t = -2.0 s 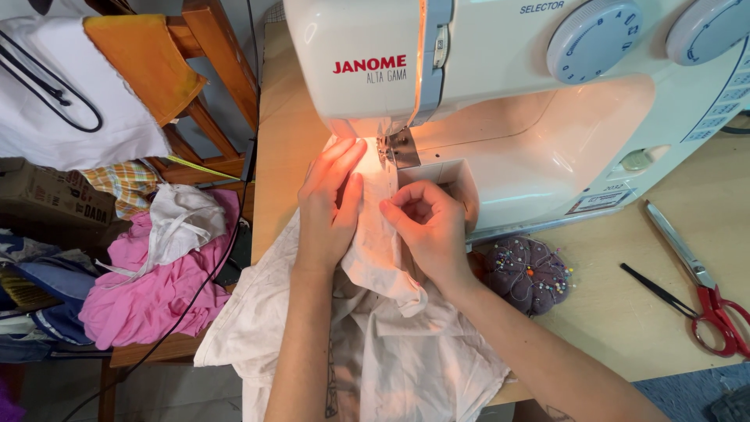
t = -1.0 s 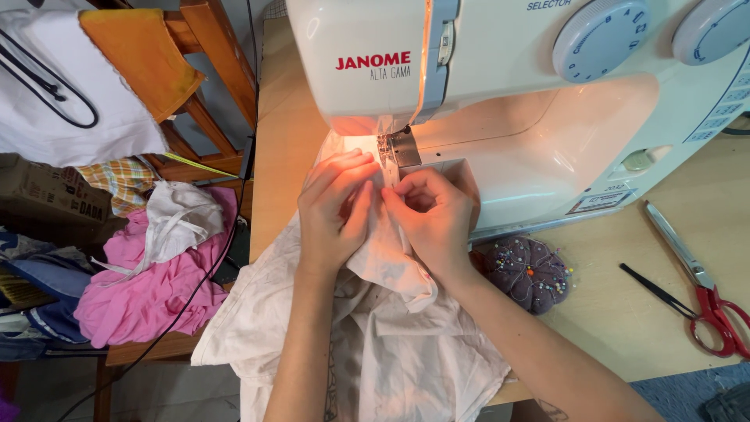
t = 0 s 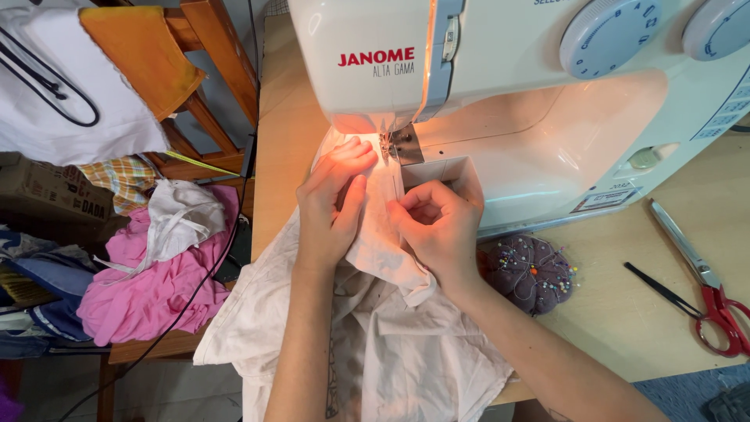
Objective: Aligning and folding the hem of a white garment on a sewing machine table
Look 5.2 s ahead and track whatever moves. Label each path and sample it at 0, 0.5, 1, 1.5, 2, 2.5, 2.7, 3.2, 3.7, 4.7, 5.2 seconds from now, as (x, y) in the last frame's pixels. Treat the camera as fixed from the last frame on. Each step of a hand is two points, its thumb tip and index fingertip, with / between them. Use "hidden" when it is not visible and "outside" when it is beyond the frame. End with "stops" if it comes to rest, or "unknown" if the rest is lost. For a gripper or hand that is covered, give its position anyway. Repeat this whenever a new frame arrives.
white-headed sewing pin: (395, 193) (407, 193) (492, 226) hidden hidden hidden hidden hidden hidden hidden hidden
left hand: (359, 176)/(373, 160) (362, 191)/(372, 155) (395, 208)/(373, 162) (399, 211)/(374, 164) (394, 211)/(370, 163) (386, 220)/(375, 212) (399, 219)/(379, 207) (373, 196)/(365, 162) (343, 175)/(361, 156) (345, 185)/(331, 156) (341, 174)/(329, 162)
right hand: (394, 204)/(402, 207) (413, 198)/(421, 201) (503, 220)/(498, 235) (483, 253)/(517, 252) (407, 251)/(432, 247) (395, 265)/(399, 250) (399, 264)/(403, 251) (391, 260)/(396, 243) (386, 261)/(391, 255) (395, 246)/(414, 240) (396, 239)/(403, 240)

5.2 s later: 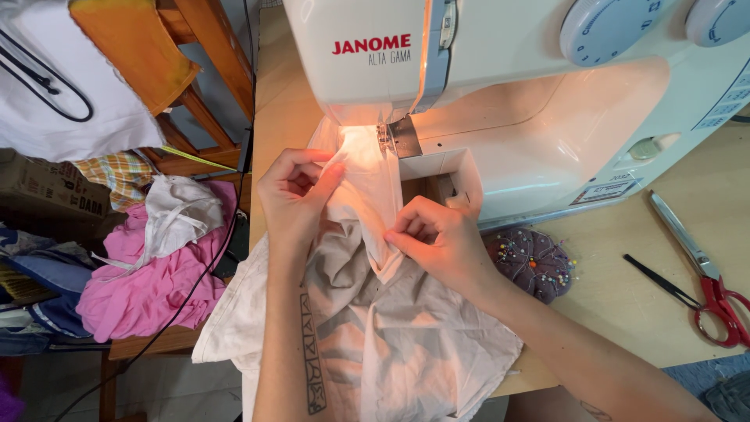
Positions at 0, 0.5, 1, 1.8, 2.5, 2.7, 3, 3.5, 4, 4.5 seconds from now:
red-headed sewing pin: hidden hidden hidden hidden hidden hidden hidden hidden (394, 189) (420, 207)
left hand: (339, 167)/(326, 155) (334, 158)/(324, 147) (318, 150)/(298, 144) (336, 202)/(315, 142) (328, 172)/(301, 139) (330, 171)/(300, 139) (327, 168)/(298, 140) (355, 173)/(310, 139) (402, 210)/(375, 164) (404, 211)/(377, 163)
right hand: (394, 232)/(402, 233) (393, 235)/(393, 242) (396, 227)/(397, 226) (400, 227)/(398, 209) (403, 235)/(391, 197) (403, 235)/(390, 197) (404, 234)/(391, 195) (390, 189)/(392, 183) (395, 190)/(401, 187) (426, 201)/(422, 206)

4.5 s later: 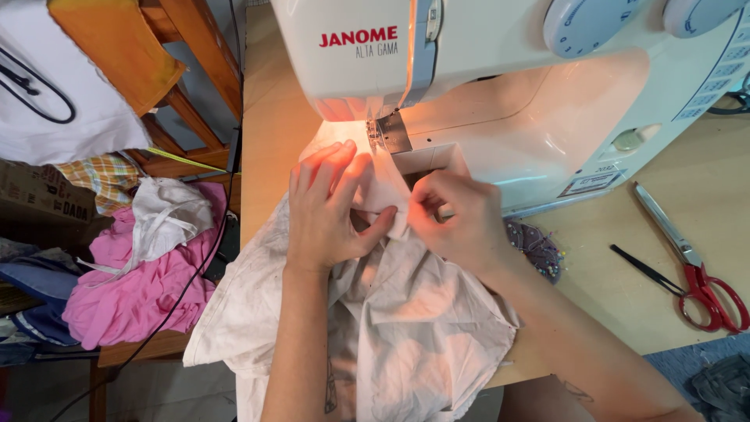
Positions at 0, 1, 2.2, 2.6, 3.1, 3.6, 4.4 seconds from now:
red-headed sewing pin: (411, 202) (491, 250) hidden hidden hidden hidden hidden
left hand: (396, 207)/(368, 159) (387, 205)/(366, 159) (315, 190)/(306, 147) (273, 172)/(258, 148) (378, 200)/(374, 196) (394, 222)/(389, 227) (386, 213)/(387, 206)
right hand: (417, 197)/(414, 201) (501, 244)/(511, 253) (391, 255)/(404, 240) (387, 260)/(399, 234) (390, 261)/(395, 242) stops

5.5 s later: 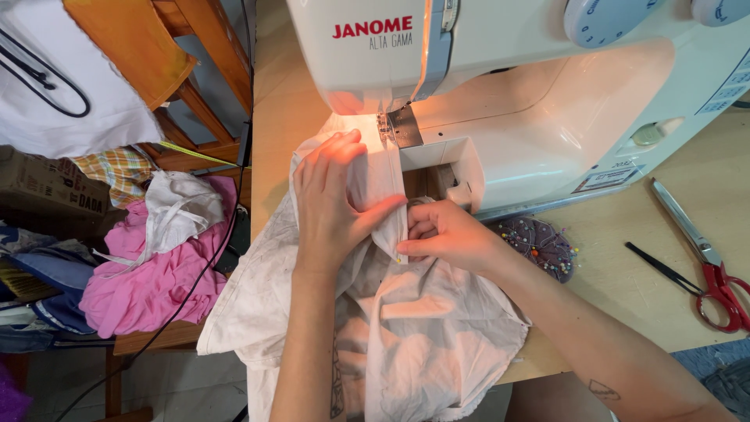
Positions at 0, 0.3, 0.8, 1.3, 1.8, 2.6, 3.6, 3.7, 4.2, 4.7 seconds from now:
left hand: (408, 199)/(363, 148) (407, 196)/(362, 151) (407, 192)/(362, 142) (404, 187)/(369, 152) (406, 183)/(365, 142) (405, 179)/(365, 134) (393, 171)/(373, 138) (390, 171)/(374, 138) (386, 171)/(367, 144) (376, 172)/(364, 139)
right hand: (396, 252)/(397, 244) (397, 247)/(400, 242) (396, 245)/(400, 237) (398, 238)/(404, 231) (400, 235)/(414, 217) (399, 234)/(391, 224) (393, 235)/(387, 212) (391, 237)/(385, 214) (389, 234)/(387, 205) (397, 225)/(392, 198)

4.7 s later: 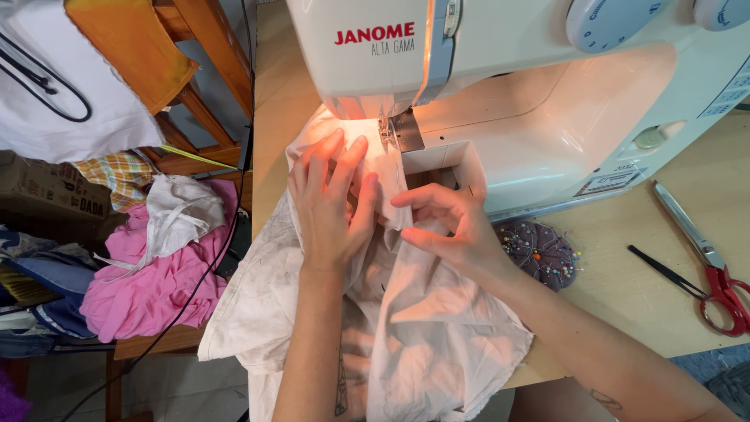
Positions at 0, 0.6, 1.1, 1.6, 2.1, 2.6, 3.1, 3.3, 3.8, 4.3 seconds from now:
yellow-headed sewing pin: hidden hidden hidden hidden hidden hidden (396, 185) (399, 188) (446, 201) (512, 224)
left hand: (377, 175)/(365, 143) (383, 178)/(365, 140) (382, 180)/(363, 141) (376, 177)/(361, 136) (370, 172)/(356, 129) (369, 178)/(371, 148) stops
right hand: (398, 229)/(393, 202) (401, 226)/(394, 203) (403, 231)/(394, 211) (401, 228)/(394, 203) (399, 235)/(394, 208) (399, 206)/(404, 187) (401, 190)/(412, 191) (402, 191)/(411, 191) (451, 203)/(454, 199) (511, 228)/(516, 233)

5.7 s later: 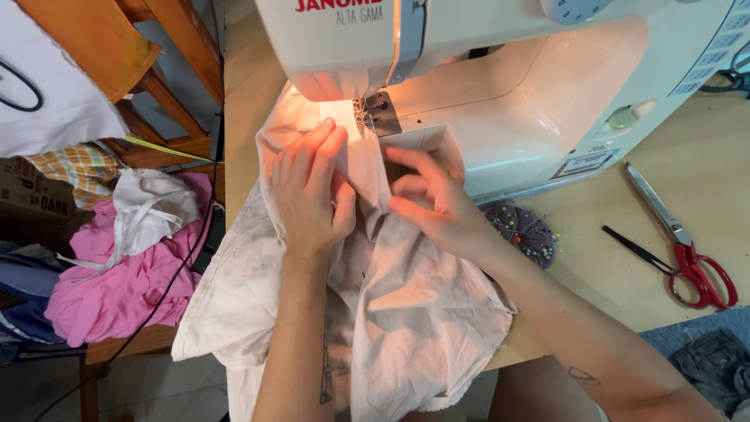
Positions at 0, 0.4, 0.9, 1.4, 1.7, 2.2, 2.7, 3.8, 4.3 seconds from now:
left hand: (334, 178)/(343, 133) (332, 174)/(322, 140) (329, 158)/(327, 133) (381, 196)/(366, 220) (380, 228)/(373, 235) (388, 217)/(389, 217) (383, 189)/(368, 162) (384, 182)/(345, 134) (383, 179)/(344, 132)
right hand: (390, 202)/(387, 155) (383, 237)/(371, 219) (382, 263)/(372, 241) (384, 268)/(388, 255) (387, 266)/(388, 254) (390, 260)/(390, 253) (385, 263)/(379, 239) (376, 259)/(376, 244) (377, 257)/(378, 246)

